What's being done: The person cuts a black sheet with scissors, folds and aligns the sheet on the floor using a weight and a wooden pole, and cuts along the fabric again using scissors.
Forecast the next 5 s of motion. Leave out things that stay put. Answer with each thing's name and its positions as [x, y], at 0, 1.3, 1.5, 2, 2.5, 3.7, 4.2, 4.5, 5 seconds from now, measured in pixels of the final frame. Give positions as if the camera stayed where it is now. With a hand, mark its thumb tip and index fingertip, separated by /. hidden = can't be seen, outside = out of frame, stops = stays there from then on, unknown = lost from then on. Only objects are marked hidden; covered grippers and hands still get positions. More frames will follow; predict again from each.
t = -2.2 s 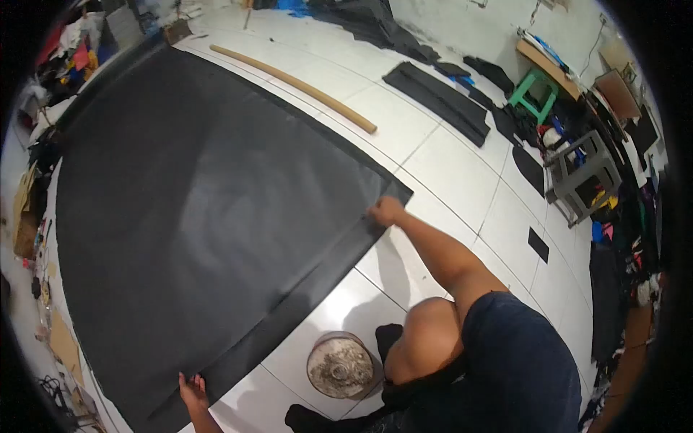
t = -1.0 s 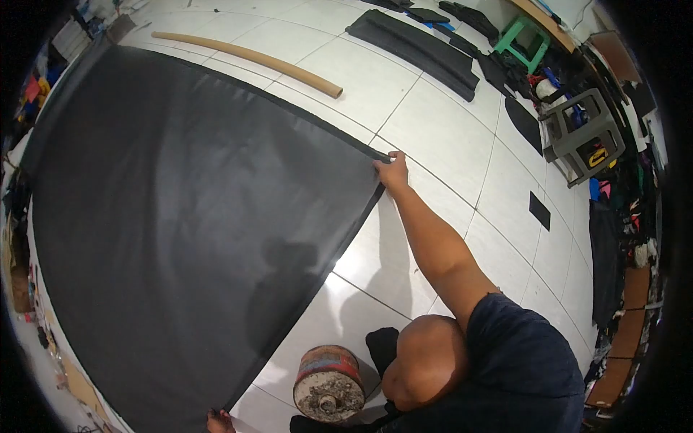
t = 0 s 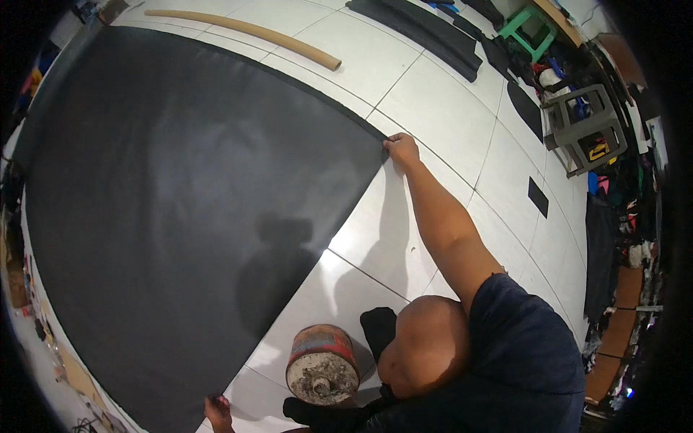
large black sheet: [184, 197] [181, 200] [179, 196] [163, 233] [147, 293] [114, 328] [129, 323] [142, 285] [141, 235]
left hand: [206, 394]/[211, 395] [207, 394]/[213, 397] [205, 394]/[212, 397] [207, 393]/[213, 396] [198, 402]/[207, 404] outside [195, 412]/[182, 409] [217, 407]/[207, 400] [215, 403]/[205, 397]
right hand: [384, 143]/[390, 143] [384, 141]/[391, 145] [384, 141]/[393, 141] [309, 286]/[297, 267] [305, 279]/[296, 265] [308, 294]/[291, 262] [309, 279]/[290, 262] [308, 274]/[298, 266] [305, 282]/[295, 268]

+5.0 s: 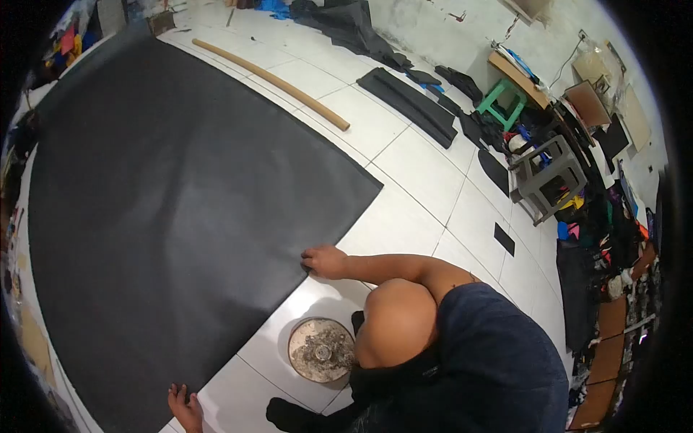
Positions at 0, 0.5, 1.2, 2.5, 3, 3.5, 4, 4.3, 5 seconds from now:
large black sheet: [179, 206] [120, 177] stops
red cylindrical can weight: [322, 350] [321, 349] [259, 265] [254, 261] stops
left hand: [192, 396]/[181, 389] [196, 399]/[172, 374] [198, 398]/[173, 373] outside/[253, 20] [337, 38]/[319, 53] outside outside outside outside
right hand: [309, 274]/[303, 263] [339, 367]/[318, 352] [250, 269]/[258, 254] [579, 210]/[580, 224] [466, 26]/[467, 33] [436, 18]/[439, 24] outside outside outside

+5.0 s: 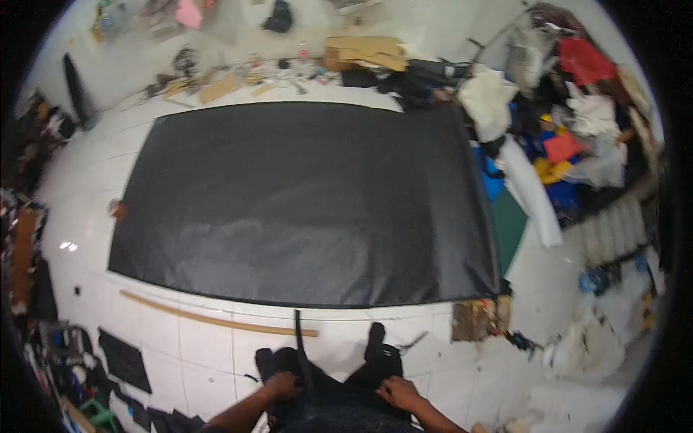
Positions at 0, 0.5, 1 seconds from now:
left hand: [299, 388]/[296, 381] [348, 422]/[344, 421] [321, 338]/[314, 331]
right hand: [376, 394]/[385, 389] [389, 380]/[386, 378] [303, 337]/[295, 322]

